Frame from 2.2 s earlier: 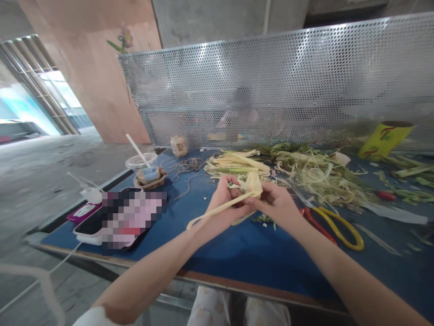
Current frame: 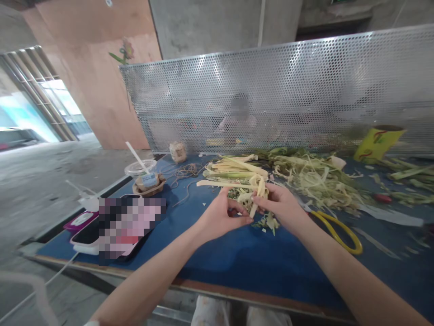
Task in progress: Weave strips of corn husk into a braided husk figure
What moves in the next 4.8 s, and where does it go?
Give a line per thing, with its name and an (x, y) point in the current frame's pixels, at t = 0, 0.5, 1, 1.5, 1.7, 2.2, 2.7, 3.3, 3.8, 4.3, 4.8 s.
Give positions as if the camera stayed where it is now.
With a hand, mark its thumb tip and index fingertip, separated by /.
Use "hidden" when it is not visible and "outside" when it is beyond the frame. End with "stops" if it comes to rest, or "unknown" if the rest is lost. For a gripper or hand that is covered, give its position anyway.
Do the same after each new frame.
pale yellow corn husk braid: (257, 194) (267, 189) (250, 193) (246, 193) (247, 195) (249, 199) (250, 203) (239, 193) (238, 193) (243, 193) (241, 197)
left hand: (255, 222)/(240, 186) (250, 259)/(255, 208) (239, 194)/(237, 170) (238, 193)/(244, 185) (244, 197)/(247, 194) (252, 205)/(252, 197) (256, 208)/(251, 208) (245, 200)/(240, 195) (238, 188)/(242, 198) (241, 192)/(245, 214) (235, 189)/(243, 188)
right hand: (253, 199)/(254, 198) (266, 187)/(267, 182) (257, 199)/(247, 187) (258, 195)/(250, 193) (256, 196)/(252, 194) (256, 195)/(251, 190) (251, 194)/(248, 189) (247, 208)/(245, 184) (252, 206)/(249, 199) (243, 204)/(240, 191) (239, 206)/(248, 211)

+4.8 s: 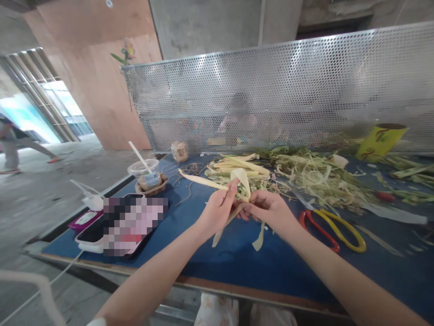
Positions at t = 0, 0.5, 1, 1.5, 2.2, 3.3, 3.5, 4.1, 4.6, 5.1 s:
pale yellow corn husk braid: (244, 195) (252, 192) (252, 193) (253, 192) (248, 193) (244, 195) (240, 192) stops
left hand: (238, 187)/(245, 187) (255, 207)/(256, 186) (256, 210)/(257, 186) (254, 209)/(254, 187) (259, 206)/(253, 203) (249, 195)/(247, 193) (245, 192)/(244, 193) (238, 183)/(241, 195) (239, 187)/(240, 197) (239, 187)/(245, 195)
right hand: (243, 204)/(251, 209) (252, 193)/(254, 197) (257, 190)/(255, 190) (258, 188)/(256, 188) (253, 194)/(256, 196) (244, 206)/(248, 194) (243, 207)/(247, 192) (243, 207)/(243, 193) (246, 204)/(241, 192) (251, 201)/(246, 188)

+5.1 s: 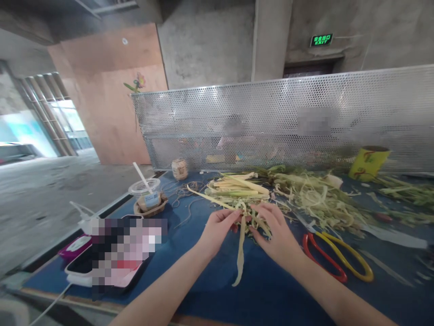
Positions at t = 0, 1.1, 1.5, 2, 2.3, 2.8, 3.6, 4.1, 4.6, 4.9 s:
pale yellow corn husk braid: (244, 213) (249, 221) (245, 220) (247, 225) (252, 222) (252, 225) (253, 224) (254, 231) (254, 231) (254, 236)
left hand: (242, 210)/(247, 218) (250, 222)/(246, 219) (249, 220)/(246, 222) (250, 222)/(246, 227) (251, 224)/(248, 225) (253, 225)/(252, 227) (254, 224)/(251, 232) (256, 231)/(254, 236) (262, 240)/(257, 246) (259, 231)/(256, 246)
right hand: (254, 224)/(249, 210) (252, 218)/(261, 227) (250, 234)/(243, 228) (251, 238)/(239, 238) (261, 221)/(252, 219) (256, 226)/(248, 227) (258, 216)/(261, 217) (262, 217)/(257, 217) (255, 230)/(247, 226) (261, 218)/(250, 210)

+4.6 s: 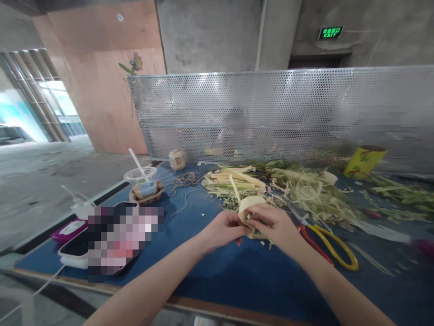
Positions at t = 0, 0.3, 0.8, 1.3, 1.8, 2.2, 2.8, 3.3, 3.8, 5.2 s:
pale yellow corn husk braid: (249, 221) (249, 226) (254, 232) (252, 229) (252, 226) (252, 228) (246, 215) (248, 219) (247, 216) (249, 212)
left hand: (256, 230)/(251, 236) (254, 221)/(250, 235) (258, 231)/(255, 244) (256, 224)/(251, 237) (251, 230)/(251, 230) (254, 242)/(257, 234) (250, 224)/(249, 223) (253, 229)/(252, 229) (249, 225)/(241, 228) (251, 229)/(239, 215)
right hand: (250, 220)/(242, 217) (256, 209)/(246, 202) (269, 209)/(253, 203) (264, 219)/(250, 218) (270, 216)/(252, 220) (270, 218)/(253, 227) (259, 220)/(253, 196) (246, 225)/(238, 224) (247, 220)/(241, 219) (253, 210)/(253, 205)

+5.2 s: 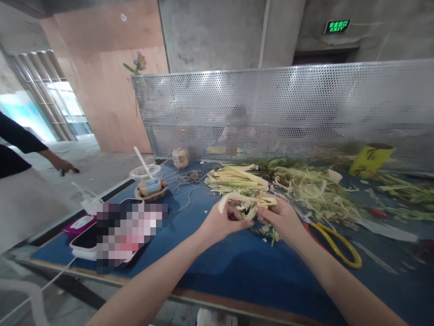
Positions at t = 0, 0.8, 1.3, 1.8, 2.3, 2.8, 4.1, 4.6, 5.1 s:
pale yellow corn husk braid: (252, 208) (258, 204) (248, 203) (251, 209) (253, 211) (253, 210) (249, 216) (244, 211) (242, 208)
left hand: (254, 225)/(242, 211) (260, 252)/(249, 237) (249, 205)/(245, 192) (249, 208)/(244, 199) (250, 211)/(254, 207) (249, 213)/(252, 206) (255, 213)/(251, 217) (255, 212)/(249, 211) (247, 202)/(247, 207)
right hand: (255, 207)/(255, 202) (259, 205)/(253, 198) (253, 213)/(247, 197) (257, 208)/(245, 199) (261, 211)/(259, 214) (265, 207)/(260, 192) (263, 207)/(259, 208) (256, 216)/(256, 218) (261, 220)/(255, 222)

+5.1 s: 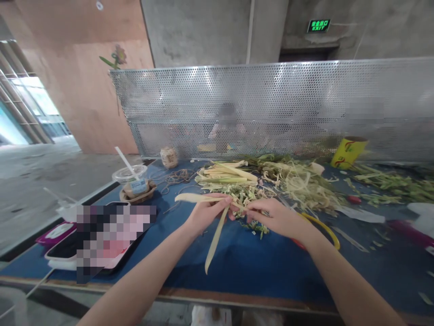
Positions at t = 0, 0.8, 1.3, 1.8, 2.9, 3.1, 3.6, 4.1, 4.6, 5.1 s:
pale yellow corn husk braid: (230, 204) (233, 203) (241, 198) (240, 200) (231, 205) (231, 203) (236, 208) (230, 207) (236, 204) (234, 208)
left hand: (234, 198)/(235, 203) (232, 198)/(226, 202) (241, 207)/(229, 194) (241, 207)/(237, 193) (241, 207)/(239, 208) (237, 203)/(236, 207) (236, 200)/(239, 212) (233, 200)/(232, 204) (237, 208)/(236, 204) (233, 202)/(230, 203)
right hand: (248, 214)/(243, 217) (234, 208)/(236, 212) (243, 196)/(246, 200) (248, 192)/(245, 204) (242, 205)/(241, 197) (243, 204)/(241, 198) (247, 206)/(239, 206) (235, 226)/(224, 228) (240, 199)/(241, 206) (241, 212)/(232, 208)

